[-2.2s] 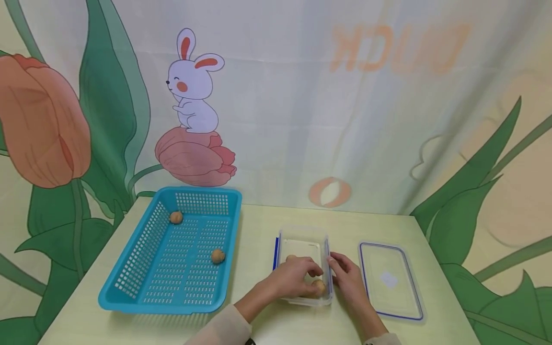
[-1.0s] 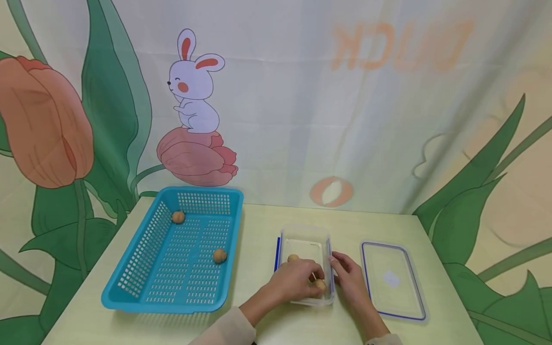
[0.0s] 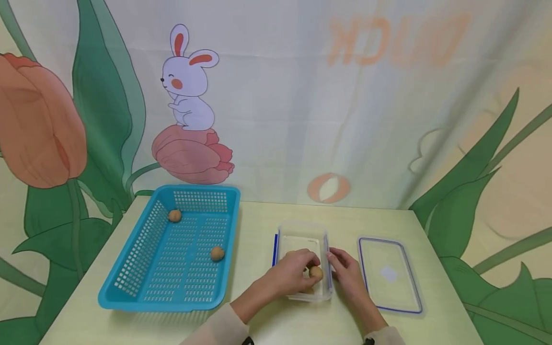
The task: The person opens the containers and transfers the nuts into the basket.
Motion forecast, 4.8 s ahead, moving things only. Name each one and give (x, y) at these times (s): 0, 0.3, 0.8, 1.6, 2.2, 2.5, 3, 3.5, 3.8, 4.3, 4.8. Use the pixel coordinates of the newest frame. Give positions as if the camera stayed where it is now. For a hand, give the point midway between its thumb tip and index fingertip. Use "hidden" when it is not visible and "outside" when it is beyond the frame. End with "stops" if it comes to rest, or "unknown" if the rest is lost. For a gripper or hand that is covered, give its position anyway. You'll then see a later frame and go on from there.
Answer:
walnut: (316, 273) (311, 269) (269, 243) (212, 226) (208, 232) (211, 240) (208, 231) (205, 222) stops
left hand: (315, 264) (311, 262) (272, 237) (217, 219) (214, 224) (213, 222) (229, 225) (269, 239) (287, 248) (307, 264) (310, 273)

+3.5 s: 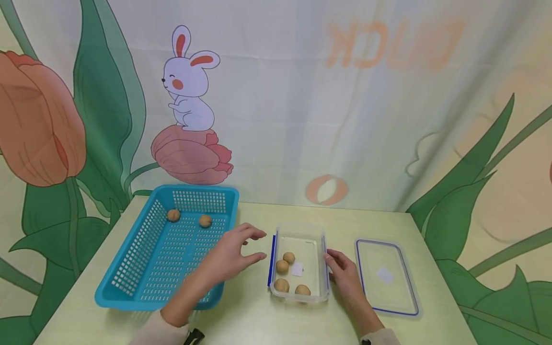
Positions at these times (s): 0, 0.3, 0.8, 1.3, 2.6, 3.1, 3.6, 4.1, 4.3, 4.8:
walnut: (302, 291) (302, 291) (302, 291) (302, 291) (306, 286) (299, 271) (258, 246) (223, 230) (214, 224) (204, 226)
left hand: (267, 240) (285, 249) (304, 265) (307, 274) (307, 277) (302, 265) (264, 241) (233, 225) (224, 221) (213, 220)

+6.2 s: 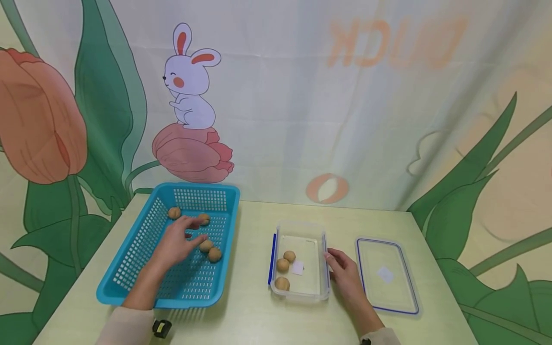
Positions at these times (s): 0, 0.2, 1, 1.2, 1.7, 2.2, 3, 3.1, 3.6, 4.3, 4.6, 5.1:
walnut: (289, 256) (289, 256) (289, 256) (289, 256) (289, 256) (289, 256) (292, 258) (292, 258) (294, 259) (295, 263) (296, 261) (300, 258)
left hand: (211, 223) (212, 223) (267, 239) (280, 241) (298, 243) (297, 248) (292, 250) (292, 249) (294, 248) (294, 253) (295, 250) (299, 254)

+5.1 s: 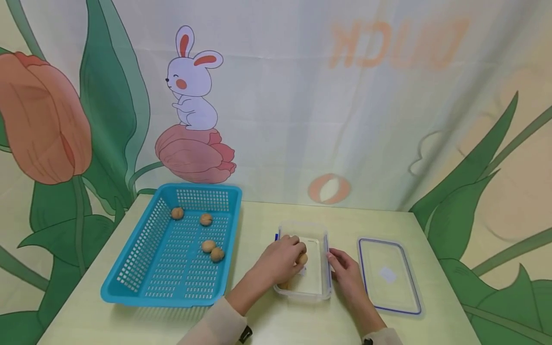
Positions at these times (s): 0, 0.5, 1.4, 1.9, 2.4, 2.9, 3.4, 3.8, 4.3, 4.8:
walnut: (302, 258) (280, 247) (219, 223) (218, 232) (218, 232) (218, 236) stops
left hand: (301, 254) (282, 244) (227, 219) (225, 227) (225, 227) (225, 226) (236, 228) (265, 233) (292, 234) (295, 247)

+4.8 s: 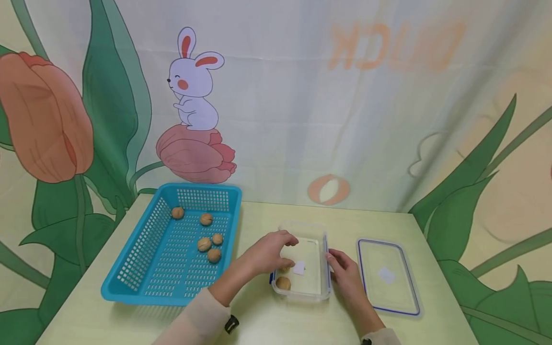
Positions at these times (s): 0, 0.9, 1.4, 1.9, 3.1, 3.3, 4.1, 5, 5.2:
walnut: (284, 268) (284, 268) (287, 265) hidden (291, 259) (288, 256) (242, 228) (212, 231) (213, 232)
left hand: (294, 247) (290, 249) (288, 251) (288, 254) (292, 250) (291, 250) (249, 224) (219, 223) (219, 225)

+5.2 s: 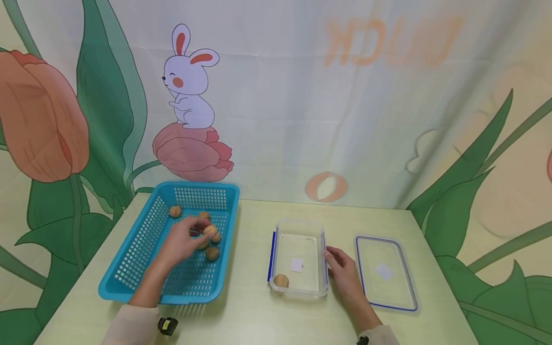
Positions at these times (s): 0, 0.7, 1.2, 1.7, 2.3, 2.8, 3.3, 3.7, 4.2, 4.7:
walnut: (210, 231) (210, 234) (216, 247) stops
walnut: (280, 281) (280, 281) (280, 281) (280, 281) (280, 281) (280, 281) (282, 281) (284, 280) (286, 278) (282, 259)
left hand: (217, 223) (217, 226) (219, 222) (253, 232) (281, 257) (288, 266) (288, 266) (285, 268) (285, 266) (284, 253)

